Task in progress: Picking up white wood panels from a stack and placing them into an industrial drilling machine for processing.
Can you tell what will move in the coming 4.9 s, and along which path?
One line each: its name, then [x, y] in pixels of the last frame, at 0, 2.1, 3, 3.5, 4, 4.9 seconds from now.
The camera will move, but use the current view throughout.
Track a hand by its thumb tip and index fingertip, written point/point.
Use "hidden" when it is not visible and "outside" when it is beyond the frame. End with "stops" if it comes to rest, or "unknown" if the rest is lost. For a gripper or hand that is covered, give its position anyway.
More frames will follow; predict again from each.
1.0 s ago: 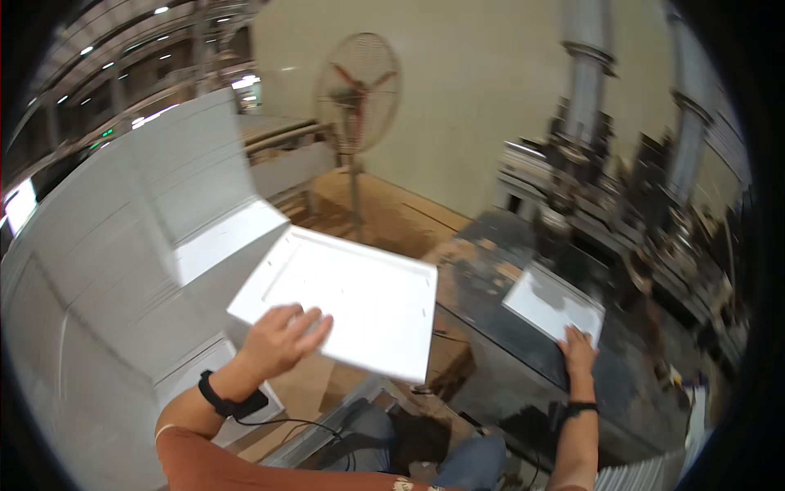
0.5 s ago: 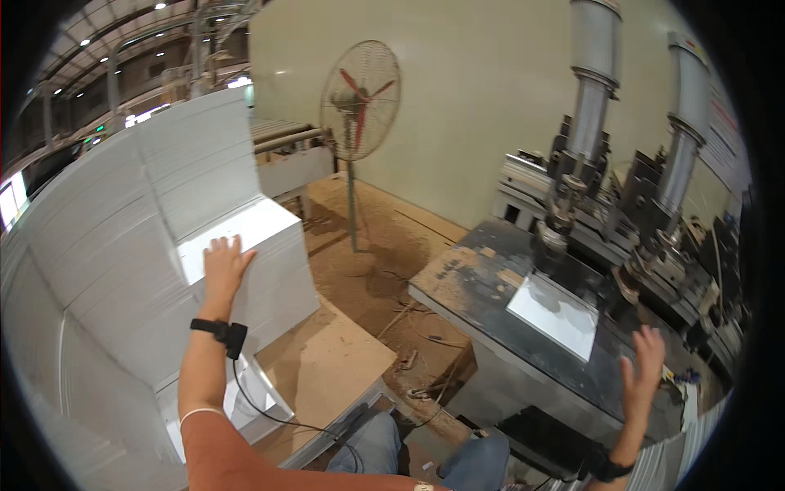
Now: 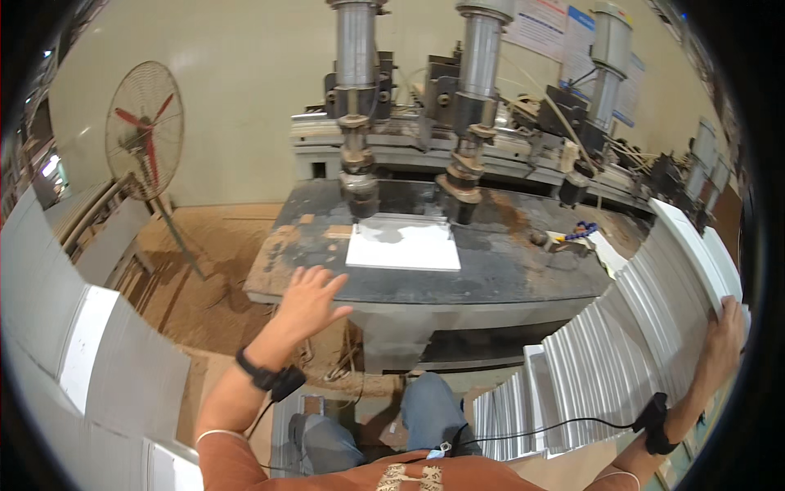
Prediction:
white wood panel: [694, 255] [407, 244] [300, 350] [81, 331] [78, 341] [78, 341]
white wood panel: hidden hidden [408, 242] [395, 244] [406, 244] [377, 338]
white wood panel: hidden hidden hidden hidden [692, 270] [423, 262]
left hand: [348, 310]/[343, 277] [353, 289]/[349, 260] [264, 383]/[278, 367] [87, 352]/[76, 336] [183, 321]/[163, 286] [334, 365]/[345, 353]

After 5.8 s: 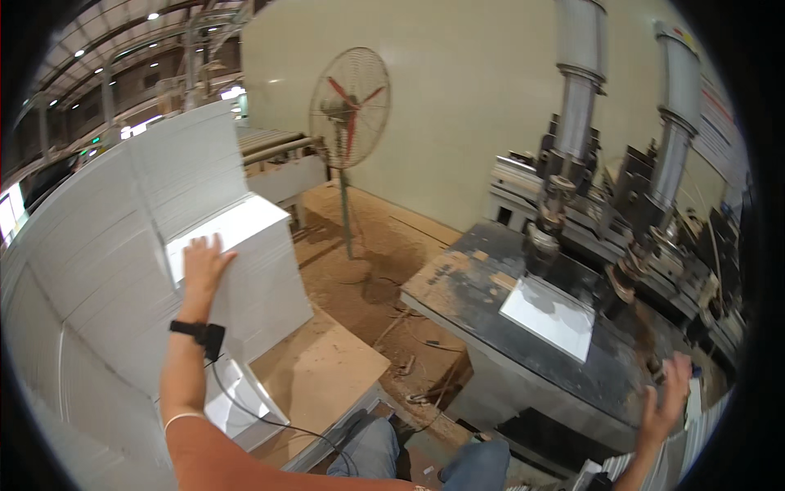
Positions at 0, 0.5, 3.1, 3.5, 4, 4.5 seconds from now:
white wood panel: hidden hidden [518, 371] [439, 360] [223, 230] [230, 228]
white wood panel: hidden hidden [565, 334] [549, 315] stops
left hand: [232, 256]/[214, 237] [389, 285]/[399, 261] [505, 384]/[514, 371] [391, 380]/[412, 375] [230, 243]/[220, 229] [423, 305]/[434, 280]

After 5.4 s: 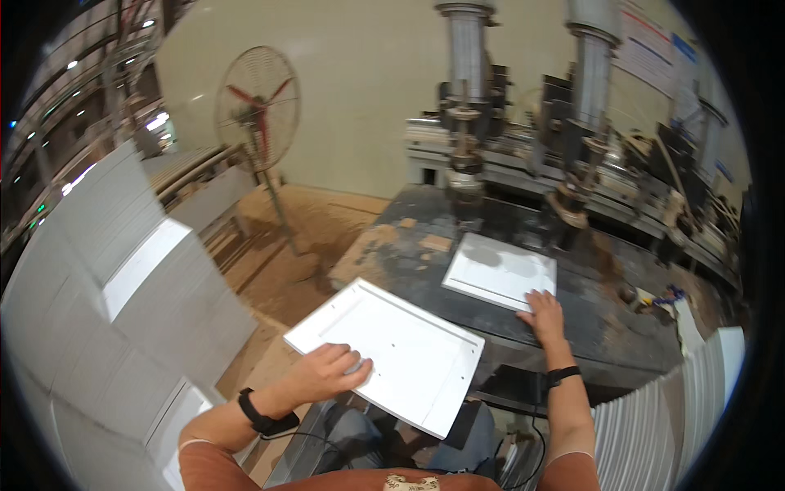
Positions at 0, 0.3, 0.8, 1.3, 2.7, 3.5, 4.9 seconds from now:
white wood panel: [390, 352] [282, 332] [155, 227] [140, 261] [147, 258] stops
white wood panel: [500, 273] [495, 280] [526, 326] [534, 373] [496, 266] [504, 270] [407, 361]
left hand: [352, 371]/[366, 362] [250, 370]/[260, 354] [158, 249]/[159, 234] [219, 283]/[197, 247] [452, 375]/[457, 355] [489, 315]/[484, 286] [370, 366]/[383, 359]
right hand: [526, 313]/[531, 294] [518, 326]/[524, 307] [577, 366]/[577, 355] [581, 338]/[586, 325] [502, 300]/[509, 284] unknown

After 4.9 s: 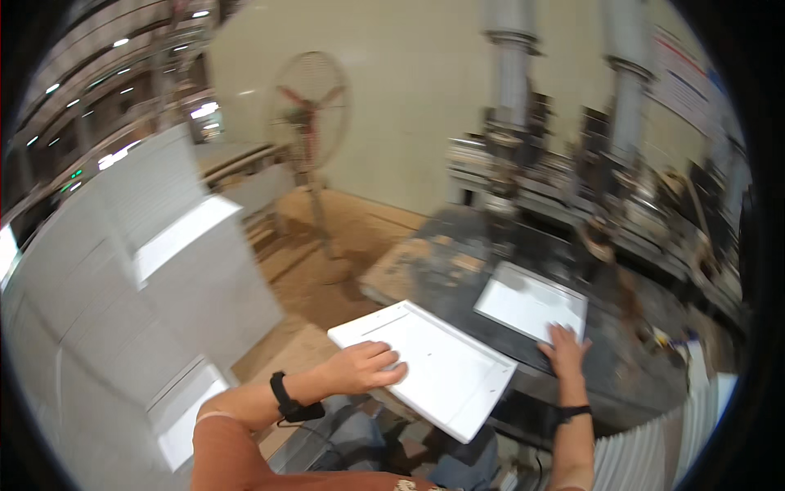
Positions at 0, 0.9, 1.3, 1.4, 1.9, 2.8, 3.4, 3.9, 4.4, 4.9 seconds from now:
white wood panel: [424, 365] [172, 234] [176, 233] [176, 233] [176, 233] hidden hidden hidden hidden hidden
white wood panel: [532, 304] [520, 294] [520, 294] [520, 294] [500, 284] [179, 227] [179, 229] [179, 229] [179, 229] hidden
white wood panel: hidden hidden hidden hidden [548, 322] [511, 288] [521, 292] [492, 300] [345, 321] [175, 226]
white wood panel: hidden hidden hidden hidden hidden hidden hidden [570, 321] [519, 289] [517, 294]
left hand: [387, 368]/[401, 363] [255, 214]/[245, 201] [250, 209]/[240, 210] [287, 219]/[282, 210] [514, 354]/[521, 325] [187, 234]/[186, 223] [363, 288]/[370, 265] [505, 357]/[507, 327] [313, 350]/[333, 342] [189, 232]/[183, 220]
right hand: [546, 345]/[554, 327] [640, 402]/[659, 366] unknown

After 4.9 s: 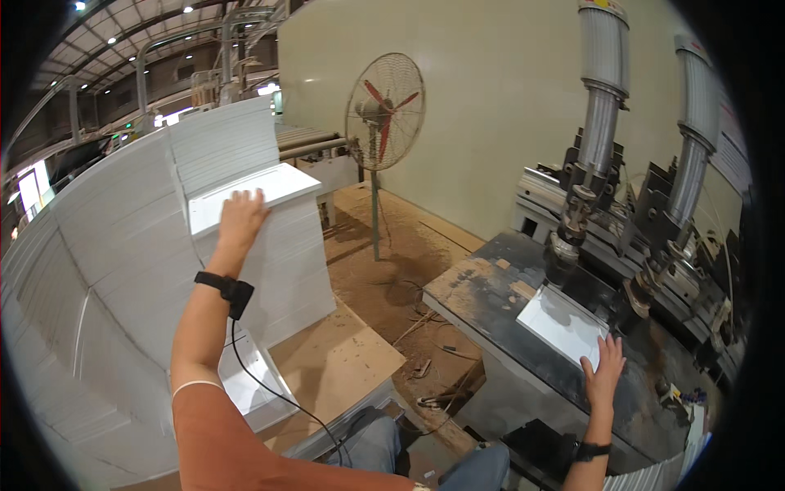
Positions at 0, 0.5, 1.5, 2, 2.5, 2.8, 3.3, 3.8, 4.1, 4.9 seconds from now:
white wood panel: [564, 327] [564, 327] [443, 346] [255, 190] [232, 193] [232, 193] [232, 193] [232, 193] hidden hidden
white wood panel: hidden hidden [569, 330] [562, 323] [568, 328] [574, 329] [519, 380] [347, 229] [251, 187] [253, 188]
white wood panel: hidden hidden hidden hidden [683, 453] [677, 451] [587, 347] [563, 322] [564, 326] [577, 328]
left hand: [263, 206]/[259, 192] [466, 313]/[474, 290] [408, 355]/[429, 349] [260, 195]/[258, 187] [299, 204]/[284, 181] [535, 359]/[544, 336] [479, 389]/[498, 385] [312, 253]/[329, 238] [257, 202]/[249, 188] [554, 357]/[555, 330]

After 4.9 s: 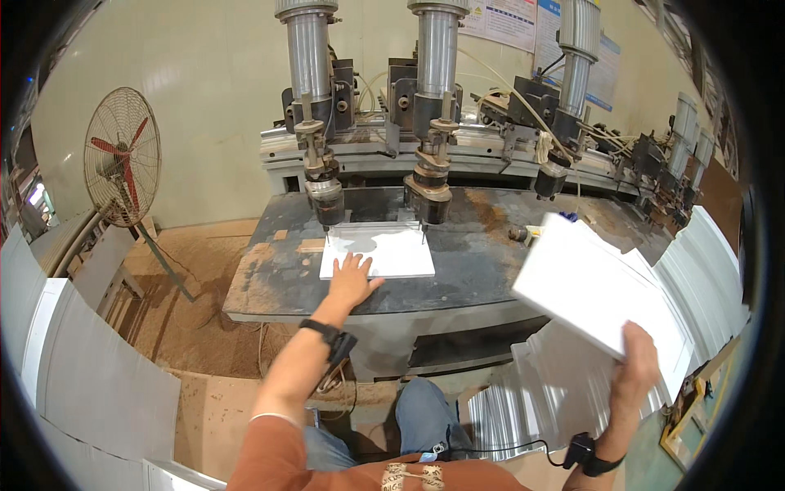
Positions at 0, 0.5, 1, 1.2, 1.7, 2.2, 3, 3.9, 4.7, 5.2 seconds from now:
white wood panel: [378, 253] [354, 350] [42, 322] [33, 339] [48, 301] [48, 301] hidden hidden hidden hidden
white wood panel: [591, 287] [396, 261] [372, 250] [366, 255] [384, 253] [368, 263] [54, 298] [34, 327] [34, 327] hidden
white wood panel: hidden [647, 316] [646, 315] [646, 314] [646, 313] [505, 258] [373, 251] [377, 253] [286, 375] [30, 318]
white wood panel: hidden hidden hidden hidden hidden [651, 315] hidden [637, 314] [380, 253] [365, 256]
left hand: [381, 285]/[366, 262] [329, 381]/[338, 367] [62, 349]/[57, 331] [43, 346]/[33, 334] [203, 317]/[196, 287] [385, 307]/[370, 288] [47, 346]/[44, 323] [322, 295]/[316, 269] [253, 400]/[274, 384] [34, 328]/[30, 316]
right hand: [633, 347]/[632, 328] [424, 283]/[419, 267] [394, 277]/[391, 256] [406, 282]/[401, 255] [645, 360]/[664, 338] [540, 305]/[534, 286] [387, 276]/[389, 257] [641, 364]/[653, 344] [400, 280]/[402, 262] [398, 283]/[396, 259]

